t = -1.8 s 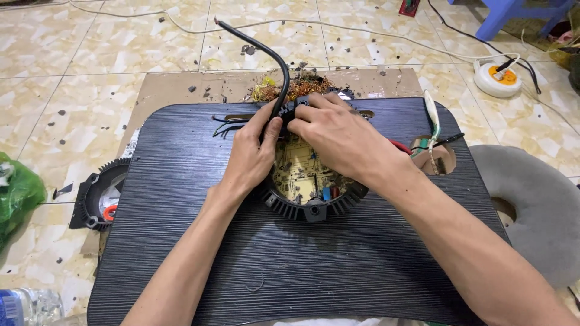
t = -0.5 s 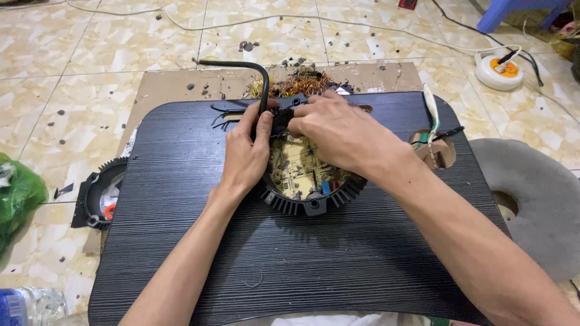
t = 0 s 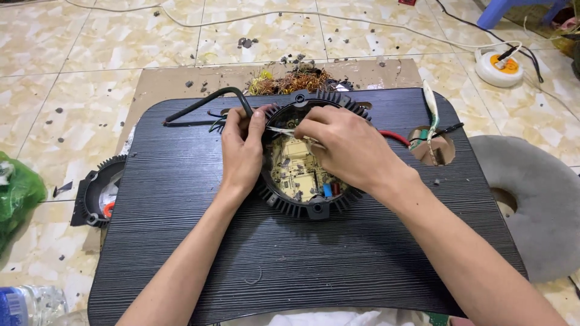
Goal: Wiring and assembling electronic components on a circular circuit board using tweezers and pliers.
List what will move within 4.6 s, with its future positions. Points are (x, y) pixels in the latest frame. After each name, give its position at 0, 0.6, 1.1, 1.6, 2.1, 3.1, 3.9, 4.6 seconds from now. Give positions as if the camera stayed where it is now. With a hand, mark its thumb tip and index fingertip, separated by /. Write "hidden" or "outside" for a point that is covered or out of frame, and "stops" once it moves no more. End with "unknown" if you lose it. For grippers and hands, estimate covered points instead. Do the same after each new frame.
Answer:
round black finned housing with circuit board: (312, 154) (319, 151) (320, 151) (321, 152) (323, 152) (324, 158) stops
thick black cable: (228, 90) (226, 82) (228, 78) (237, 69) (236, 78) (237, 71) (232, 77) (229, 79)
small white-handled scissors: (295, 134) (308, 138) (301, 155) (296, 154) (298, 154) (301, 155) (300, 157) (296, 159)
left hand: (262, 111)/(264, 114) (266, 108)/(268, 112) (269, 109)/(272, 108) (271, 112)/(277, 94) (272, 109)/(274, 93) (275, 111)/(282, 97) (271, 112)/(277, 98) (269, 114)/(274, 100)
right hand: (316, 143)/(297, 134) (311, 155)/(306, 133) (291, 147)/(292, 150) (289, 144)/(286, 151) (290, 145)/(288, 152) (289, 152)/(297, 167) (294, 165)/(294, 163) (292, 169)/(291, 162)

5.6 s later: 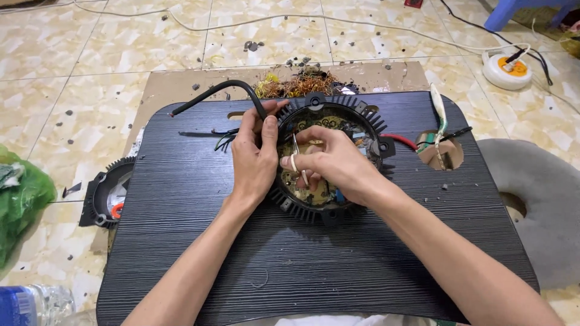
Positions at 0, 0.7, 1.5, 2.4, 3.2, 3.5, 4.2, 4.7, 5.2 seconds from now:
thick black cable: (236, 82) (237, 85) (237, 80) (246, 79) (246, 76) (246, 77) (264, 55) (234, 90) (235, 86)
small white-handled scissors: (297, 160) (303, 160) (310, 155) (315, 155) (318, 155) (317, 154) (314, 151) (307, 153) (307, 160)
left hand: (274, 117)/(278, 102) (272, 119)/(276, 104) (277, 117)/(282, 102) (278, 113)/(284, 100) (281, 114)/(287, 101) (279, 113)/(286, 101) (294, 123)/(304, 123) (280, 126)/(295, 119) (276, 124)/(289, 107)
right hand: (289, 165)/(298, 144) (306, 170)/(302, 148) (302, 150)/(305, 146) (315, 165)/(309, 149) (311, 161)/(310, 147) (314, 164)/(310, 149) (304, 147)/(308, 149) (302, 155)/(304, 151) (312, 168)/(305, 154)

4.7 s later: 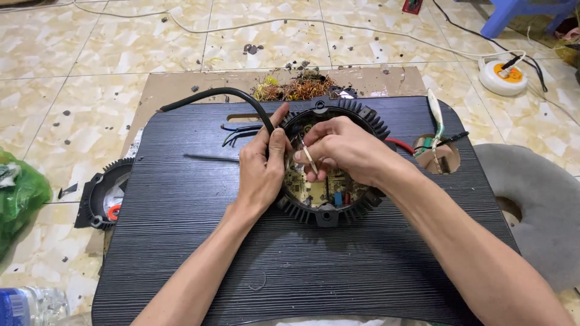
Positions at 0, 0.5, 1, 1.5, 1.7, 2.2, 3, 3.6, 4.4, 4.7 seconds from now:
thick black cable: (234, 91) (235, 88) (230, 91) (234, 86) (232, 87) (235, 100) (238, 109) (239, 115) (235, 127) (246, 103)
small white-handled scissors: (307, 155) (307, 162) (303, 156) (305, 161) (300, 162) (299, 160) (301, 163) (305, 167) (312, 160) (311, 157)
left hand: (281, 128)/(295, 121) (276, 126)/(289, 108) (276, 130)/(287, 108) (274, 126)/(287, 109) (273, 127)/(285, 109) (270, 131)/(293, 159) (267, 122)/(299, 127) (268, 127)/(287, 171) (303, 155)/(297, 143) (296, 154)/(300, 142)
right hand: (301, 156)/(303, 152) (312, 170)/(305, 155) (295, 149)/(299, 153) (306, 168)/(304, 158) (303, 170)/(301, 159) (295, 165)/(300, 155) (301, 174)/(304, 158) (304, 174)/(306, 161) (325, 164)/(311, 160) (322, 167)/(313, 163)

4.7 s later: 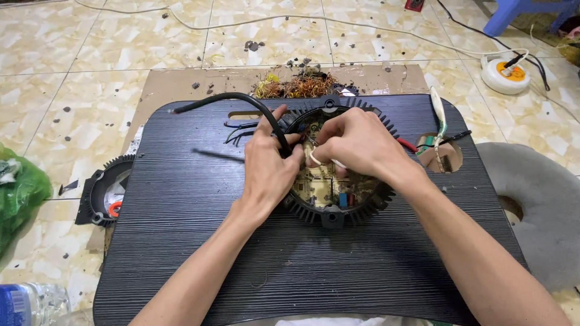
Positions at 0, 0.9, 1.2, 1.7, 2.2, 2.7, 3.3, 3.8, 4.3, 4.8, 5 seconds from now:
thick black cable: (249, 99) (260, 79) (257, 85) (262, 82) (259, 84) (266, 76) (236, 99) (224, 87) (221, 100) (209, 131) (202, 137)
small white-handled scissors: (314, 154) (320, 157) (314, 155) (321, 156) (322, 158) (323, 157) (327, 142) stops
left hand: (298, 150)/(303, 138) (293, 150)/(299, 136) (296, 152)/(303, 142) (294, 154)/(303, 141) (296, 152)/(306, 143) (296, 152)/(306, 141) (265, 103)/(283, 127) (272, 106)/(268, 108) (238, 109)/(244, 118) (191, 141)/(190, 150) (187, 155)/(181, 136)
right hand: (325, 164)/(316, 160) (324, 164)/(320, 159) (317, 157)/(317, 159) (333, 161)/(324, 160) (327, 158)/(323, 158) (337, 168)/(329, 163) (338, 157)/(327, 131) (332, 161)/(321, 138) (333, 162)/(325, 138) (335, 161)/(327, 142) (335, 160)/(324, 144)

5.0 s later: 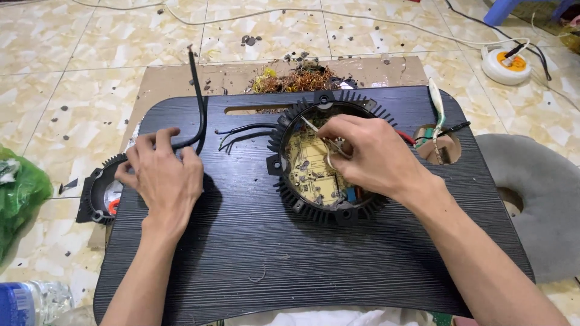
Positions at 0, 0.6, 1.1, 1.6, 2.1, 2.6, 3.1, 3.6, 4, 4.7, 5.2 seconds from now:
round black finned housing with circuit board: (334, 156) (324, 144) (319, 143) (321, 144) (323, 143) (323, 143) (323, 143) (324, 142) (318, 145) (300, 149) (298, 143)
small white-handled scissors: (325, 140) (318, 130) (314, 134) (314, 157) (315, 148) (310, 151) (240, 102) hidden hidden hidden hidden
left hand: (183, 153)/(177, 134) (186, 138)/(175, 139) (281, 139)/(267, 93) (295, 141)/(302, 144) (308, 155)/(305, 146) (304, 151)/(299, 150) (239, 107)/(237, 106) (253, 148)/(253, 146) (264, 125)/(261, 121) (265, 134)/(257, 126) (262, 131)/(252, 123)
right hand: (332, 156)/(321, 140) (324, 142)/(310, 127) (319, 148)/(310, 137) (321, 164)/(312, 151) (321, 150)/(313, 138) (320, 152)/(306, 145) (398, 95)/(397, 88) (382, 123)/(378, 113) (378, 122)/(368, 111) (369, 132)/(365, 127) (361, 128)/(367, 124)

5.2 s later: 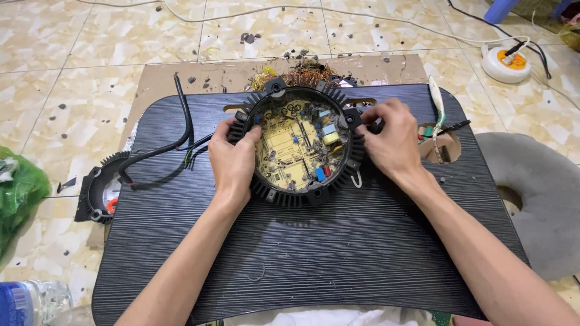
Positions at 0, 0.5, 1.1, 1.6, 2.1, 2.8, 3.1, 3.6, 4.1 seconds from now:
metal tweezers: hidden (353, 116) (318, 115) (317, 111) (307, 114) (305, 114) (306, 112) (310, 116) (301, 119)
left hand: (259, 131)/(249, 124) (258, 122)/(249, 103) (273, 141)/(254, 102) (275, 146)/(256, 100) (272, 151)/(257, 104) (271, 152)/(255, 104) stops
right hand: (359, 127)/(365, 124) (348, 113)/(342, 104) (304, 122)/(300, 117) (293, 116)/(297, 110) (285, 120)/(286, 116) (284, 118)/(284, 116) (289, 115)/(290, 114) (287, 119)/(288, 117) (285, 122)/(284, 121)

